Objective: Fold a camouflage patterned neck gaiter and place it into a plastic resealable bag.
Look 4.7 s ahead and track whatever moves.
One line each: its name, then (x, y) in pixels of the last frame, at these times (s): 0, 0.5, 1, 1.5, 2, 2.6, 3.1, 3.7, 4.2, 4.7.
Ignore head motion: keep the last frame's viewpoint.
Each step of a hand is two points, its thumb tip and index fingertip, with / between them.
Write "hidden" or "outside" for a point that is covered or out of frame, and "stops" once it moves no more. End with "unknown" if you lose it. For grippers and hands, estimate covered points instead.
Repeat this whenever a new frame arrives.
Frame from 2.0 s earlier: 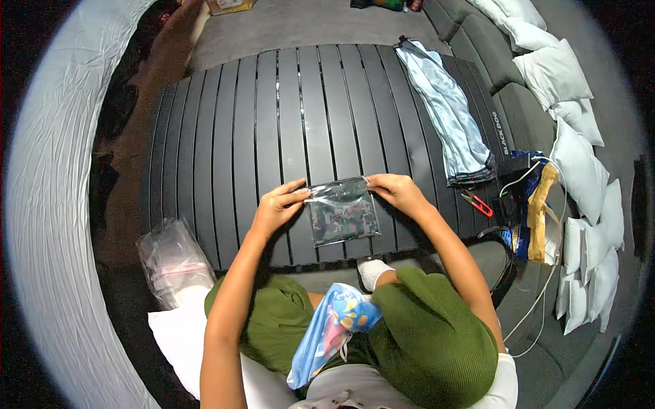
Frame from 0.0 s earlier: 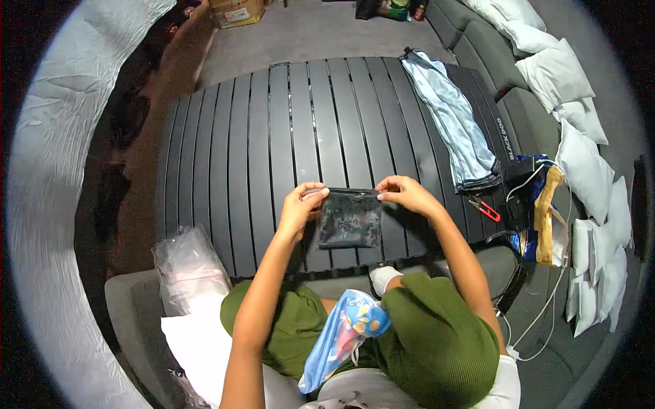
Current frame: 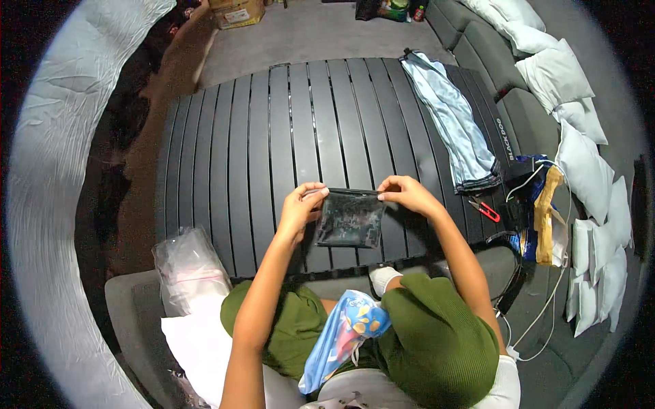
camouflage neck gaiter in clear plastic bag: (350, 219) (347, 206) (343, 207) (340, 206) (346, 213) (361, 202) (354, 216) (356, 233) (346, 236) (343, 236)
left hand: (327, 194)/(323, 189) (314, 228)/(318, 218) (340, 232)/(332, 185) (339, 232)/(330, 185) (324, 203)/(311, 191) (339, 230)/(349, 215) (333, 209)/(326, 197) (334, 220)/(335, 214) (375, 269)/(370, 241) (368, 267)/(368, 242)
right hand: (382, 198)/(382, 192) (416, 225)/(411, 211) (352, 216)/(355, 183) (351, 217)/(355, 183) (380, 191)/(378, 181) (405, 174)/(391, 167) (365, 224)/(364, 203) (370, 226)/(370, 211) (384, 222)/(378, 212) (381, 227)/(375, 220)

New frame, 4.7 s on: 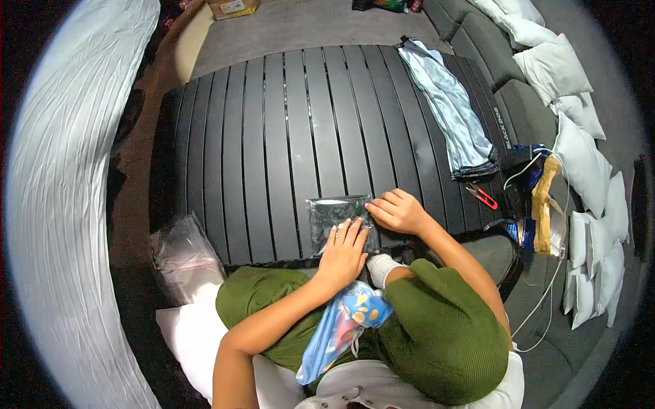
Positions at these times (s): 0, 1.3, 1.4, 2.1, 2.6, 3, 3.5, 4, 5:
camouflage neck gaiter in clear plastic bag: (340, 222) (346, 218) (345, 218) (348, 219) (351, 220) (352, 222) (355, 220) (351, 222) (353, 217)
left hand: (366, 254)/(366, 228) (359, 254)/(370, 229) (358, 254)/(369, 230) (359, 248)/(360, 223) (360, 249)/(365, 225) (363, 241)/(360, 212) (364, 238)/(359, 208) (325, 182)/(322, 180) (349, 192)/(349, 184)
right hand: (379, 213)/(373, 206) (372, 179)/(373, 175) (374, 176)/(376, 176) (374, 202)/(374, 190) (375, 186)/(378, 188) (369, 190)/(373, 188) (372, 178)/(380, 183) (377, 182)/(375, 182) (374, 176)/(369, 175)

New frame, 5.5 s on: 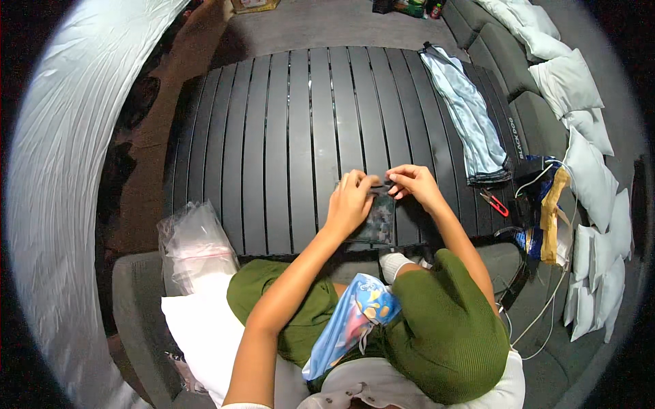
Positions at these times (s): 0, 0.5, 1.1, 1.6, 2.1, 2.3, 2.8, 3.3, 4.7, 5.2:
camouflage neck gaiter in clear plastic bag: (372, 217) (371, 217) (363, 224) (364, 224) (360, 221) (353, 220) (354, 217) (350, 212) stops
left hand: (372, 196)/(374, 184) (377, 193)/(372, 185) (372, 201)/(372, 189) (367, 193)/(361, 187) (353, 192)/(357, 178) (350, 185)/(352, 175) (341, 182)/(341, 172) (328, 169)/(322, 165) (325, 168)/(325, 169) (325, 167)/(327, 170)
right hand: (393, 175)/(388, 174) (393, 175)/(387, 175) (381, 182)/(376, 182) unknown

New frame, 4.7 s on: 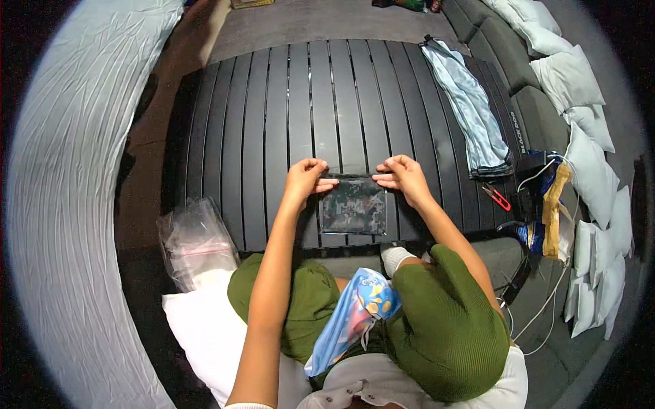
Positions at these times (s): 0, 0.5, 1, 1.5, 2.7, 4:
left hand: (325, 162)/(325, 163) (325, 161)/(327, 164) (322, 162)/(323, 164) (323, 169)/(322, 170) (320, 192)/(325, 187) (321, 201)/(330, 191)
right hand: (389, 159)/(385, 163) (383, 165)/(378, 161) (384, 166)/(381, 165) (387, 169)/(383, 168) (397, 188)/(392, 182) (395, 197)/(390, 191)

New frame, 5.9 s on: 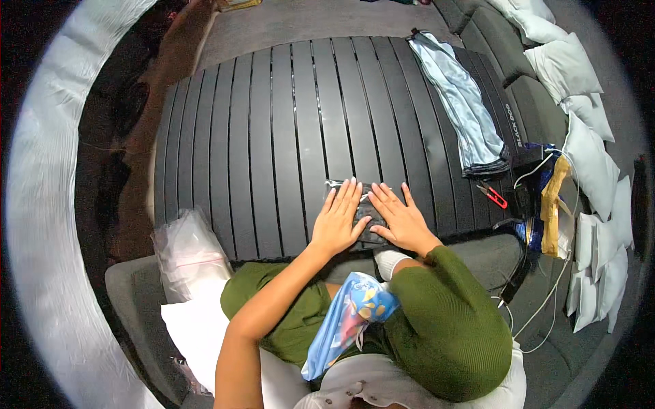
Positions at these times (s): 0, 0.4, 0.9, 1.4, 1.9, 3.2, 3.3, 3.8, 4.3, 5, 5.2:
camouflage neck gaiter in clear plastic bag: (363, 212) (358, 213) (354, 211) (351, 198) (348, 198) (355, 197) (352, 199) (345, 197) (279, 54) hidden hidden
left hand: (366, 217)/(360, 187) (334, 193)/(333, 176) (331, 191)/(329, 183) (315, 208)/(313, 187) (350, 225)/(343, 178) (363, 229)/(353, 201) (374, 251)/(368, 217) (380, 250)/(368, 221) (304, 112)/(288, 97) (348, 172)/(345, 154) (347, 173)/(345, 155)
right hand: (371, 229)/(371, 193) (385, 217)/(383, 190) (388, 202)/(391, 191) (405, 223)/(401, 208) (351, 211)/(355, 176) (391, 191)/(402, 169) (393, 192)/(403, 172) (372, 223)/(366, 207) (303, 96)/(304, 72) (451, 139)/(456, 130) (467, 160)/(473, 155)

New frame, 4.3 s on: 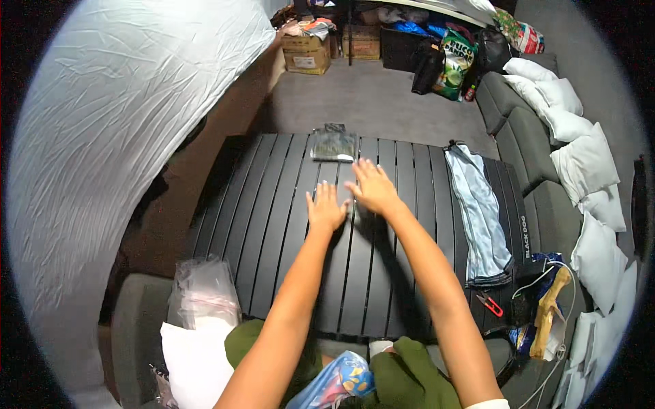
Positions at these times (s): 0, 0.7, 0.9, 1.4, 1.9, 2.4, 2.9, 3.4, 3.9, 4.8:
light blue neck gaiter with black trim: (480, 212) (480, 212) (478, 213) (487, 210) (455, 229) (368, 252) (375, 291) (391, 281) stops
left hand: (344, 204)/(334, 185) (369, 268)/(370, 251) (367, 268)/(370, 252) (369, 267)/(371, 251) (401, 290)/(388, 253) (323, 202)/(336, 207) (276, 318)/(291, 300) (334, 314)/(342, 286) (342, 301)/(341, 294) (339, 286)/(337, 288)
right hand: (347, 191)/(353, 169) (466, 251)/(472, 243) (477, 270)/(484, 266) (510, 229)/(513, 238) (535, 185)/(535, 167) (448, 171)/(440, 151) (461, 352)/(451, 311) (346, 326)/(337, 301) (368, 301)/(368, 306) (358, 302)/(362, 284)

